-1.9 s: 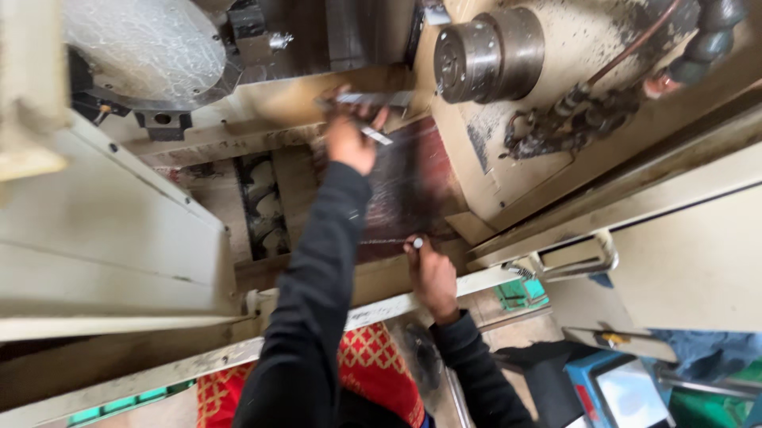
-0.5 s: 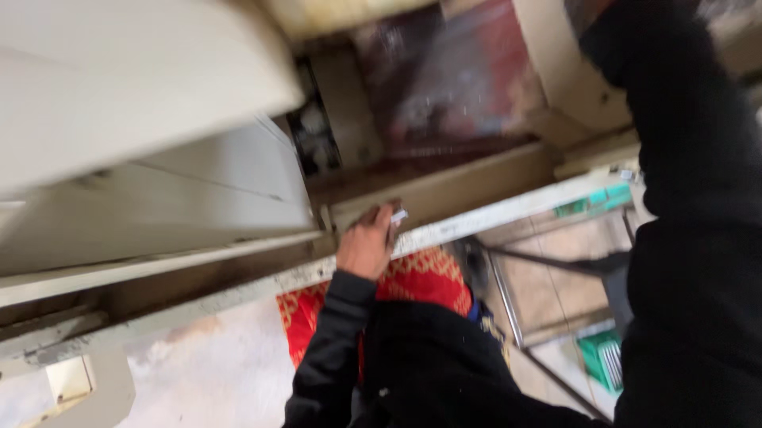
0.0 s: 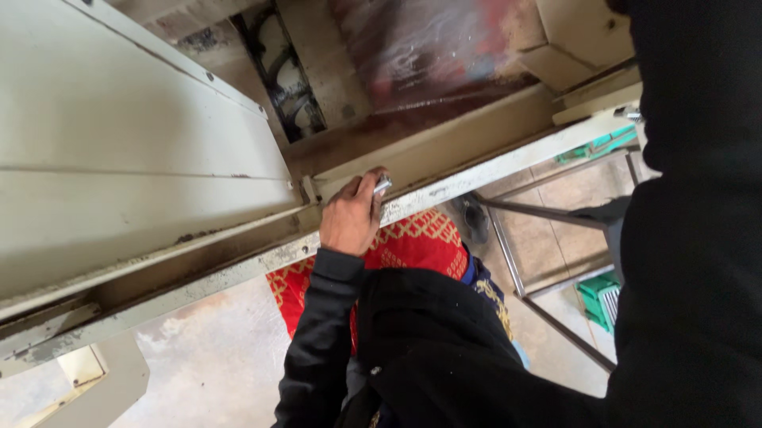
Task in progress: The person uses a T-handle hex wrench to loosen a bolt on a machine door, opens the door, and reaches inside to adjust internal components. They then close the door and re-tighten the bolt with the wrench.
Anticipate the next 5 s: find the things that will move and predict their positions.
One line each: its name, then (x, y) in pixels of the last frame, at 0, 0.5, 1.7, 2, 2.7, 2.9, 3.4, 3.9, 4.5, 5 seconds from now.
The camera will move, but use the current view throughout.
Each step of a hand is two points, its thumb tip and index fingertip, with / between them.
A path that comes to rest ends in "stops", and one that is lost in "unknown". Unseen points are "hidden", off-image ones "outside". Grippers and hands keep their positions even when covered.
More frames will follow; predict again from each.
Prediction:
machined steel shaft: (381, 185) (384, 176) (380, 177) (380, 176) (385, 164) (383, 160) (281, 276) outside outside outside
machined steel shaft: (381, 185) (384, 176) (380, 177) (380, 176) (385, 164) (383, 160) (281, 276) outside outside outside
cream sliding door with chrome handle: (756, 125) (756, 125) (756, 125) (756, 125) (756, 125) outside (587, 87) (323, 221) (359, 172) (319, 176)
left hand: (379, 190)/(382, 171) (381, 184)/(379, 164) (375, 190)/(368, 168) (375, 188)/(369, 167) (383, 173)/(380, 149) (383, 168)/(382, 146) (264, 275)/(262, 255) outside outside outside

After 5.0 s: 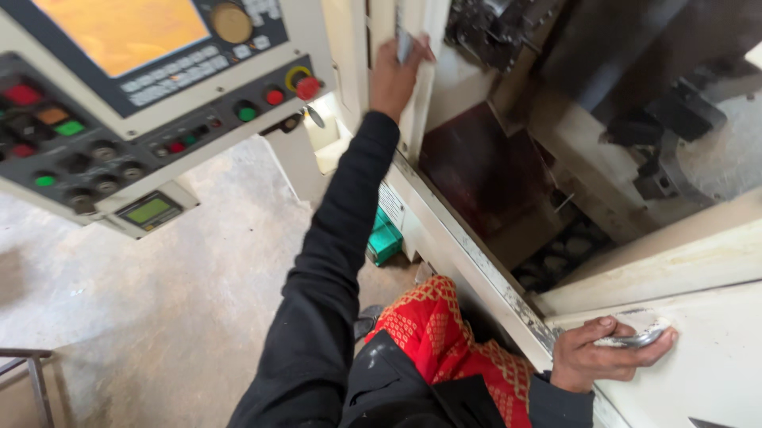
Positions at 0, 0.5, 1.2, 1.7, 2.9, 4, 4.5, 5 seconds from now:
machined steel shaft: (404, 45) (459, 125) (538, 243) (578, 287) (500, 373) (452, 400) outside outside
machined steel shaft: (404, 45) (459, 125) (538, 243) (578, 287) (493, 362) (439, 369) (443, 378) (445, 374)
cream sliding door with chrome handle: (702, 357) (703, 310) (710, 307) (718, 341) (597, 350) stops
cream sliding door with six windows and warning labels: (411, 65) (448, 14) (556, 76) (574, 109) (558, 147) stops
left hand: (429, 30)/(430, 55) (478, 121)/(481, 124) (565, 258)/(567, 269) (609, 308)/(602, 314) (476, 338)/(487, 329) (433, 354)/(463, 368) (440, 359)/(466, 371) (447, 363)/(459, 363)
right hand: (612, 319)/(671, 334) (599, 309)/(666, 329) (586, 304)/(668, 323) (572, 299)/(676, 324) (481, 372)/(472, 379) outside/(460, 410) outside outside

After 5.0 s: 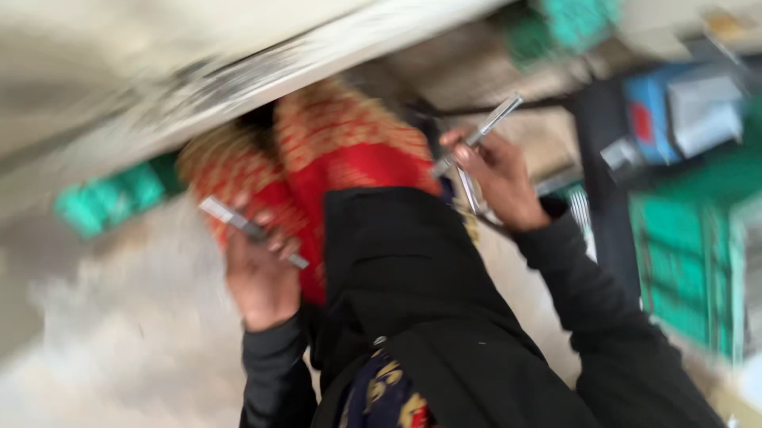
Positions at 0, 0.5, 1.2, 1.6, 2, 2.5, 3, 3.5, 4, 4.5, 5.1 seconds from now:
machined steel shaft: (480, 133) (730, 131) (716, 136) (715, 140) (730, 135) (734, 131) (733, 125) (732, 136) (732, 122) (734, 119) (653, 139)
machined steel shaft: (250, 229) (288, 204) (296, 210) (270, 222) (276, 222) (276, 219) (276, 217) (275, 218) (277, 220) (280, 218) (287, 213)
left hand: (232, 229)/(242, 202) (275, 197)/(283, 171) (284, 199)/(293, 176) (257, 212)/(263, 189) (262, 211)/(269, 189) (262, 208)/(270, 189) (261, 204)/(270, 185) (261, 207)/(270, 186) (263, 208)/(271, 186) (265, 206)/(275, 185) (274, 199)/(283, 180)
right hand: (458, 155)/(449, 147) (746, 129)/(740, 129) (692, 135)/(707, 135) (692, 139)/(703, 141) (719, 122)/(718, 130) (727, 112)/(727, 120) (710, 126)/(716, 125) (690, 135)/(698, 134) (717, 117)/(725, 121) (718, 115)/(731, 114) (654, 142)/(667, 142)

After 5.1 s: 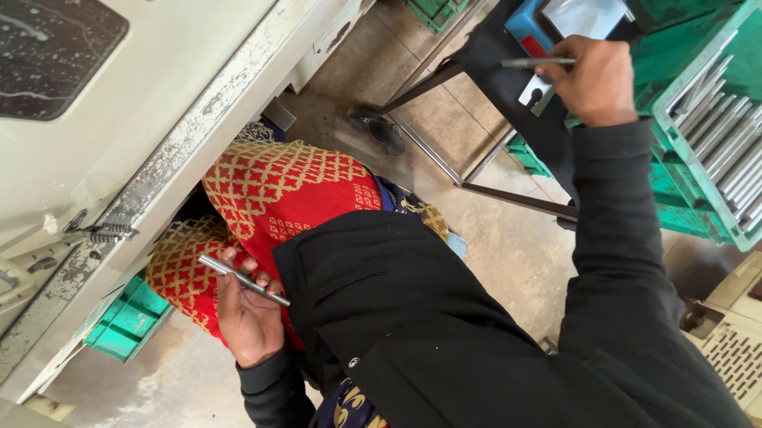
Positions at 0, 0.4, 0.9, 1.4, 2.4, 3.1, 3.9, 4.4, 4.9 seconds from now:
machined steel shaft: (542, 62) (534, 53) (623, 14) (629, 17) outside outside (646, 2) outside outside
right hand: (543, 64)/(555, 58) (515, 59)/(520, 50) (600, 19)/(608, 15) (586, 35)/(597, 28) outside (599, 5)/outside (594, 21)/(604, 21) (601, 0)/outside outside

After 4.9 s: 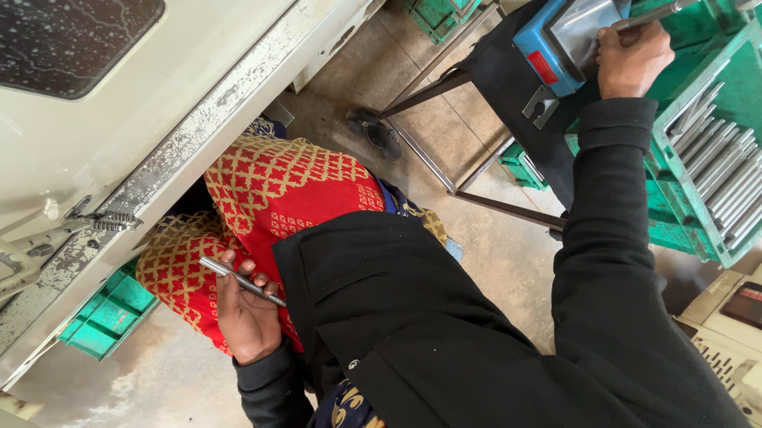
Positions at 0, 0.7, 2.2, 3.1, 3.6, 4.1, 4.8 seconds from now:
machined steel shaft: (649, 17) (351, 189) (318, 193) stops
machined steel shaft: (243, 282) (331, 198) (629, 42) (656, 15) (640, 26) (511, 115) (519, 106)
left hand: (224, 275)/(228, 256) (308, 187)/(331, 169) (312, 179)/(319, 163) unknown
right hand: (604, 22)/(616, 21) (364, 196)/(361, 195) (589, 55)/(603, 47) (611, 24)/(623, 15) (626, 14)/(620, 21) (505, 109)/(494, 118) (505, 127)/(531, 116)

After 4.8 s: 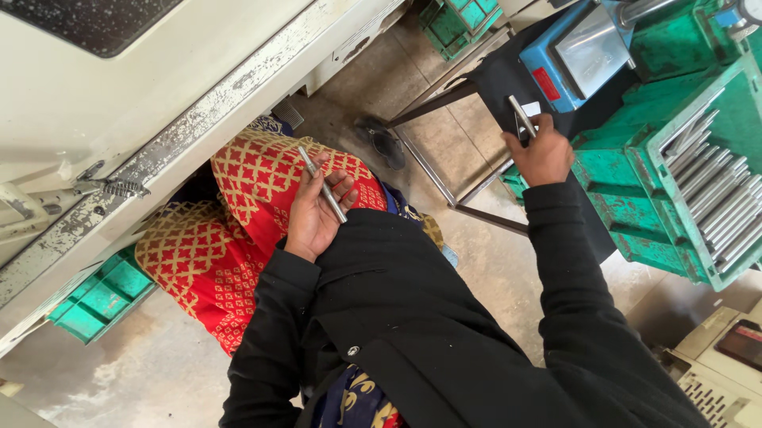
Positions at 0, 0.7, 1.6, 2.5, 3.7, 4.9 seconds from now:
machined steel shaft: (323, 184) (324, 185) (364, 170) (252, 254) (254, 279) (256, 274)
machined steel shaft: (523, 118) (319, 210) (357, 139) (263, 231) (264, 261) (262, 236)
flat slotted metal gauge: (529, 117) (302, 207) (326, 173) (243, 264) (261, 279) (260, 270)
left hand: (316, 172)/(324, 157) (313, 190)/(323, 162) (319, 164)/(335, 155) (220, 254)/(229, 245) (232, 262)/(255, 253) (236, 261)/(257, 251)
right hand: (508, 137)/(534, 128) (322, 221)/(321, 199) (363, 157)/(361, 150) (275, 247)/(272, 242) (272, 274)/(273, 269) (271, 270)/(272, 258)

